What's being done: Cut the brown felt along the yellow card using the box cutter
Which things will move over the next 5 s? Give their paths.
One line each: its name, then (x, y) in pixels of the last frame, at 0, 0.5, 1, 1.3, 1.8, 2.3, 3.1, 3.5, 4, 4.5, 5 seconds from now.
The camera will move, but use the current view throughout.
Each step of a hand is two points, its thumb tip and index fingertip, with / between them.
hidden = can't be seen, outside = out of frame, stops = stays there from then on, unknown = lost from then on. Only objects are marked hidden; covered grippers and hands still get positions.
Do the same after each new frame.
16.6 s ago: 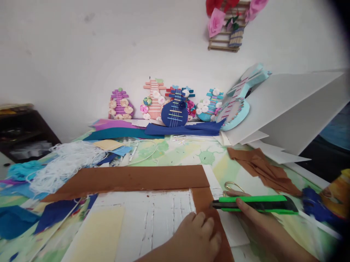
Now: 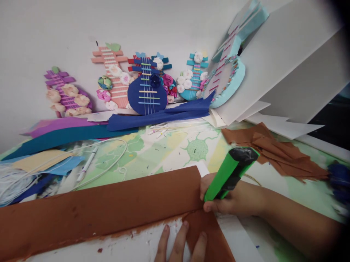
green box cutter: (227, 175) (225, 171) (241, 220) (190, 206) (186, 198) (184, 193) (238, 181) (238, 197) (196, 192) (189, 188) (183, 200)
right hand: (205, 209)/(206, 205) (205, 204)/(206, 201) (199, 179)/(185, 160) (172, 186)/(165, 178) (171, 183)/(165, 172) (173, 180)/(166, 172) (193, 172)/(187, 162) (200, 215)/(182, 195) (182, 177)/(175, 168) (180, 171)/(172, 164) (167, 186)/(164, 173)

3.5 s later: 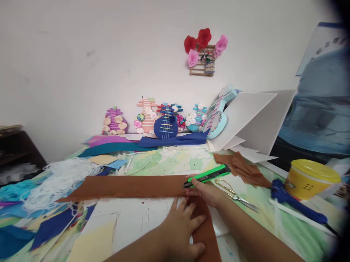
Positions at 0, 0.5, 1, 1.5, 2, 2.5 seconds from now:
green box cutter: (208, 175) (192, 184) (188, 184) (185, 187) (182, 190) (181, 188)
left hand: (207, 252)/(206, 217) (214, 253)/(208, 217) (216, 249)/(208, 215) (214, 232)/(209, 230) (223, 247)/(224, 222) (223, 248)/(222, 221)
right hand: (192, 178)/(185, 178) (185, 174)/(182, 170) (184, 173)/(180, 169) (177, 178)/(176, 172) (175, 181)/(175, 175) (174, 180)/(175, 173)

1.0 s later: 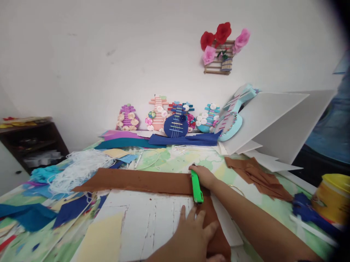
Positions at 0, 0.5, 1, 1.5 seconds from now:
green box cutter: (197, 186) (193, 189) (190, 191) (189, 190)
left hand: (227, 261)/(218, 222) (224, 242)/(218, 238) (234, 261)/(236, 233) (233, 261)/(234, 232)
right hand: (193, 174)/(189, 169) (186, 179)/(184, 172) (183, 182)/(183, 175) (183, 180)/(183, 173)

